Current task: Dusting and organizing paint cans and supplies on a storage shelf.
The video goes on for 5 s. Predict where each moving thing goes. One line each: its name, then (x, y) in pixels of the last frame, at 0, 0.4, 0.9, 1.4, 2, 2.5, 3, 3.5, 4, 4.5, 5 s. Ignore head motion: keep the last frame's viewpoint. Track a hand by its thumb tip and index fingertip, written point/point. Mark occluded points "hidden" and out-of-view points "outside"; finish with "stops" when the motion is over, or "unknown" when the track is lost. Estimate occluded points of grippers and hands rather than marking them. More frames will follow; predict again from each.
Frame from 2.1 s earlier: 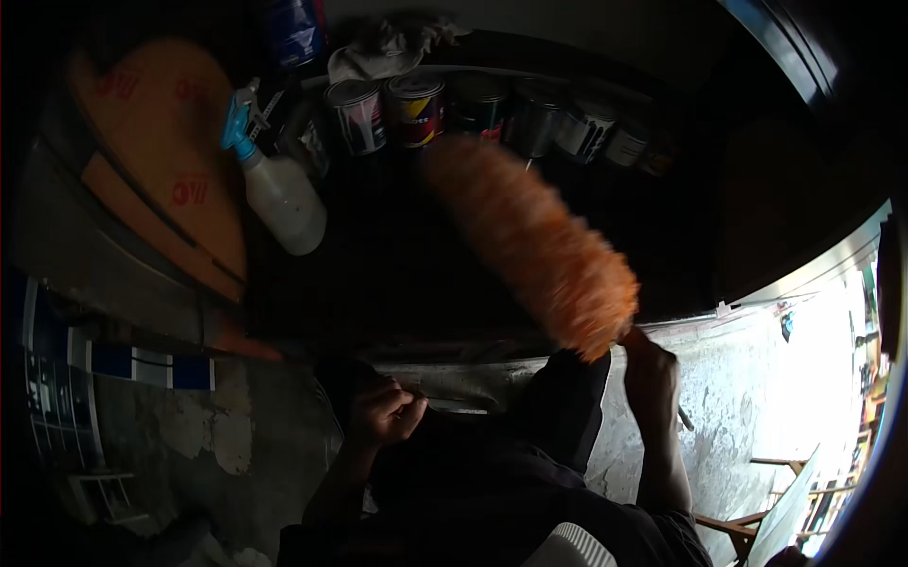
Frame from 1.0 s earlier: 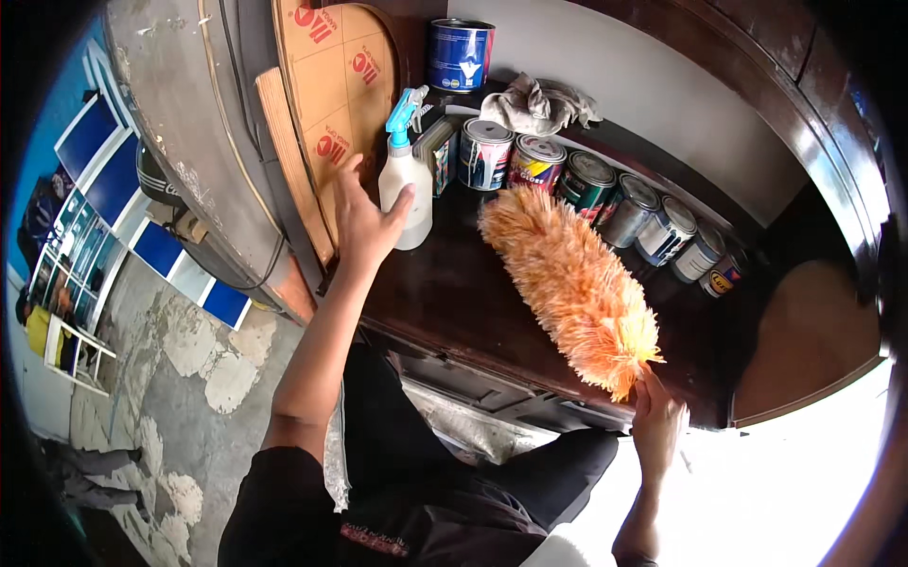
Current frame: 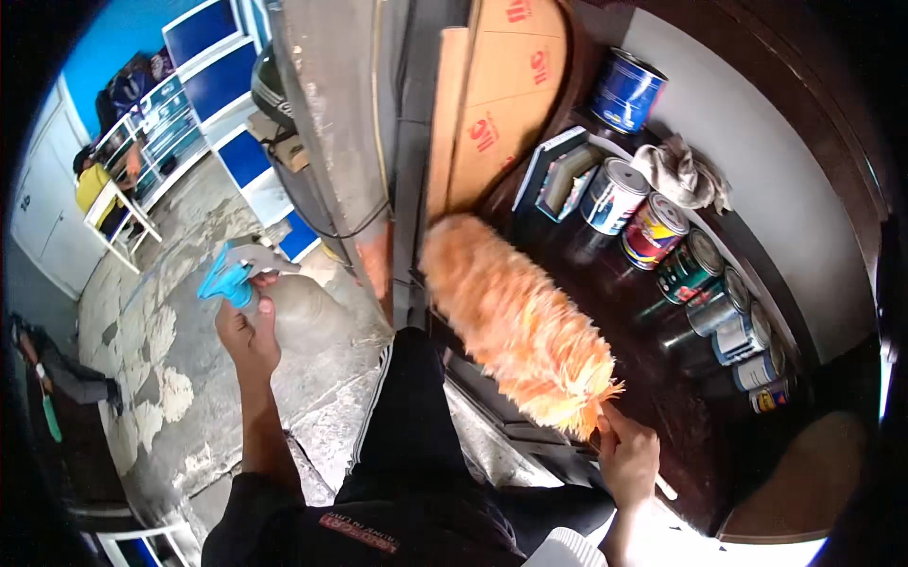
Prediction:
orange fluffy duster: (522, 329) (543, 317) (602, 311) (613, 312) (614, 323) (645, 355) (536, 382) (560, 344) (606, 288) (553, 323) (548, 324)
spray bottle with blue trigger: (291, 305) (218, 277) (192, 153) (224, 111) (237, 102) (248, 94) (248, 94) (248, 94) (248, 94) hidden hidden
left hand: (263, 299)/(261, 281) (181, 256)/(194, 248) (175, 115)/(171, 131) (220, 68)/(208, 85) (231, 66)/(238, 69) (209, 123)/(203, 122) (460, 336)/(451, 318) (488, 311)/(476, 294) (524, 502)/(542, 496) (523, 503)/(530, 493) (496, 502)/(503, 495)
right hand: (607, 421)/(608, 405) (620, 414)/(621, 403) (636, 414)/(640, 404) (637, 419)/(644, 413) (636, 434)/(641, 427) (643, 457)/(649, 445) (624, 473)/(627, 466) (648, 432)/(649, 432) (662, 360)/(664, 352) (643, 382)/(645, 370) (618, 393)/(620, 381)

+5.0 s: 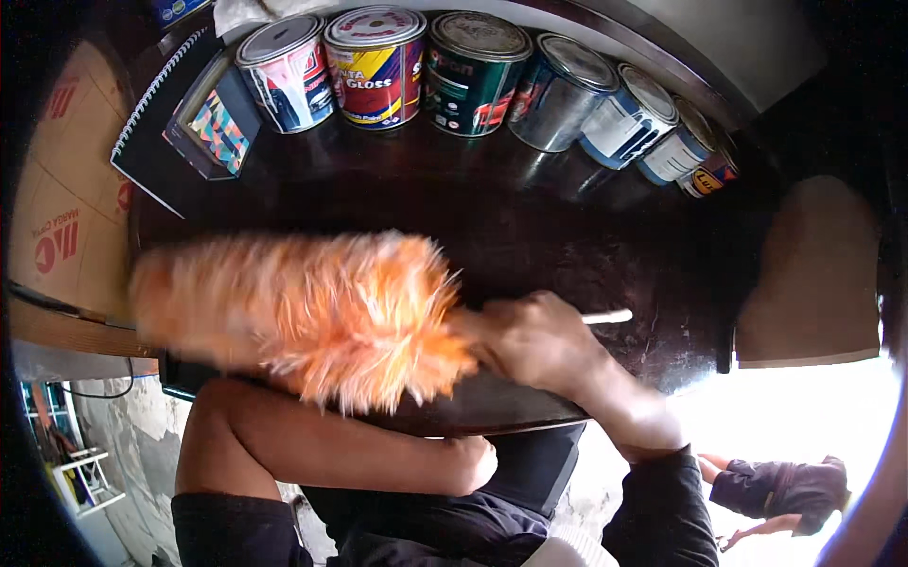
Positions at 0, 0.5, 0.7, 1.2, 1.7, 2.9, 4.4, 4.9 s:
orange fluffy duster: (319, 315) (325, 332) (327, 338) (432, 372) (558, 344) (668, 370) (419, 229) (424, 226)
left hand: (463, 471)/(466, 456) (453, 472)/(465, 441) (454, 465)/(466, 430) (479, 465)/(534, 434) (450, 464)/(459, 435) (457, 455)/(462, 424) (538, 496)/(560, 471) (644, 492)/(674, 409)
right hand: (482, 324)/(475, 303) (459, 341)/(456, 314) (461, 375)/(453, 343) (540, 469)/(529, 440) (632, 456)/(627, 434) (683, 481)/(689, 460) (570, 211)/(573, 199) (562, 212)/(568, 200)

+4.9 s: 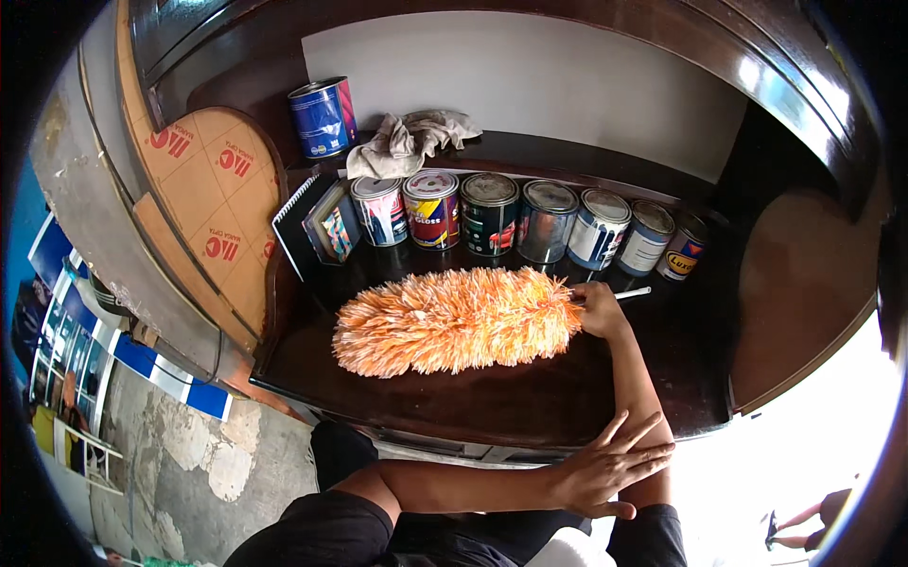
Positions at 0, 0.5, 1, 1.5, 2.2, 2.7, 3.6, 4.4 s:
orange fluffy duster: (461, 322) (463, 319) (456, 324) (456, 327) (514, 242) (517, 226) (510, 235) (490, 289)
crumpled grey rag: (404, 143) (407, 142) (360, 237) (308, 327) (293, 329) stops
white Nippon paint can: (380, 210) (380, 210) (380, 210) (380, 210) (380, 210) (383, 214) (367, 230) (427, 343)
left hand: (636, 519)/(662, 445) (470, 188)/(454, 142) (315, 240)/(313, 229) (302, 349)/(278, 324) (391, 246)/(373, 208) (390, 214)/(367, 189) (374, 239)/(346, 226) (387, 321)/(398, 249)
right hand: (560, 308)/(567, 301) (561, 308)/(564, 297) (559, 311)/(562, 299) (566, 319)/(565, 300) (602, 277)/(613, 275) (606, 268)/(619, 276) (605, 269)/(617, 275) (615, 286)/(629, 281)

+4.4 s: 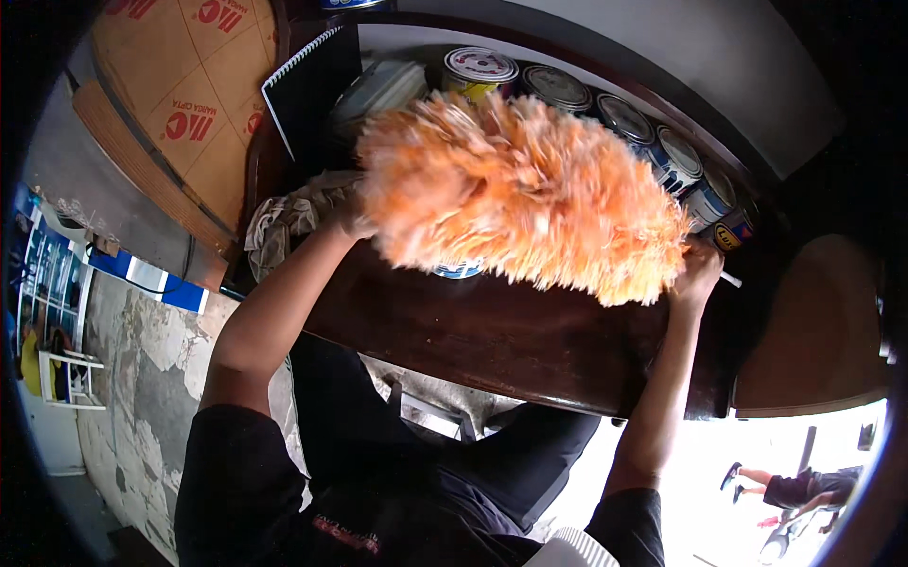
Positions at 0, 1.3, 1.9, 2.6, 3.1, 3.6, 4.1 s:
orange fluffy duster: (525, 198) (573, 231) (583, 171) (481, 251) (500, 252) (485, 282) (487, 283)
white Nippon paint can: (454, 258) (431, 227) (398, 211) (416, 166) (433, 177) (442, 197) (446, 201)
left hand: (408, 226)/(431, 132) (384, 255)/(438, 158) (317, 187)/(372, 153) (350, 176)/(404, 149) (371, 150)/(421, 147) (375, 181)/(418, 182) (375, 191)/(429, 185)
right hand: (667, 239)/(679, 239) (659, 258)/(667, 258) (674, 256)/(681, 254) (615, 246)/(636, 256) (632, 246)/(647, 243) (623, 250)/(639, 250) (622, 254)/(642, 263)

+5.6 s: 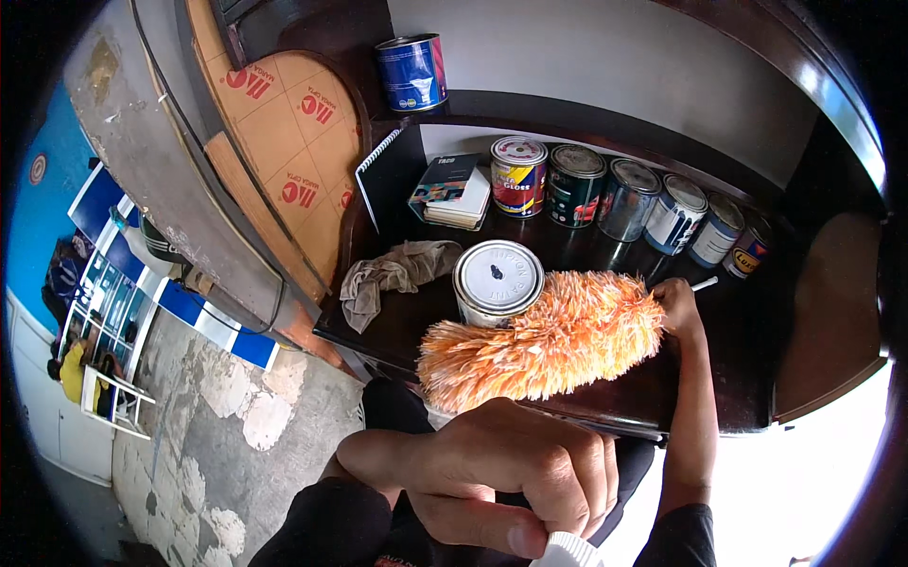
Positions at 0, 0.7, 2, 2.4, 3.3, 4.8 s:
orange fluffy duster: (546, 340) (543, 340) hidden hidden (562, 318) (544, 352)
left hand: (459, 519)/(554, 504) outside (655, 498)/(664, 483) (668, 472)/(674, 456) (689, 451)/(689, 436) outside
right hand: (638, 309)/(656, 303) (634, 317)/(646, 307) (638, 305)/(646, 303) (600, 290)/(608, 287) (578, 330)/(587, 322) (641, 320)/(655, 309)

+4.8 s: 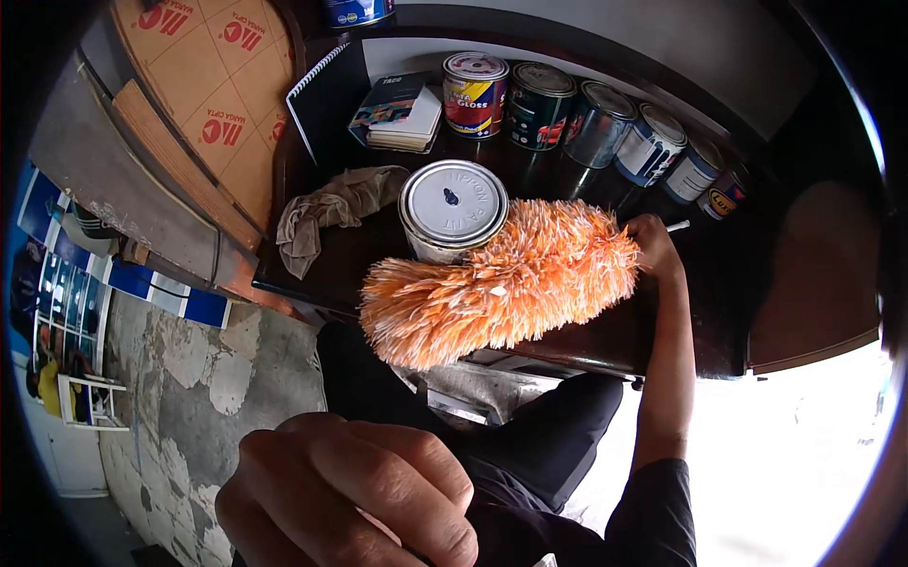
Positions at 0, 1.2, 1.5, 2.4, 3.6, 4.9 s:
orange fluffy duster: (504, 281) (522, 238) (489, 128) (597, 182) (611, 241) (611, 241)
left hand: outside outside (361, 400)/(355, 389) (387, 382)/(369, 358) (441, 418)/(442, 388) (488, 459)/(502, 435)
right hand: (611, 250)/(625, 239) (630, 227)/(636, 227) (625, 213)/(629, 200) (697, 294)/(694, 289) (533, 509)/(539, 509) (523, 535)/(506, 541)

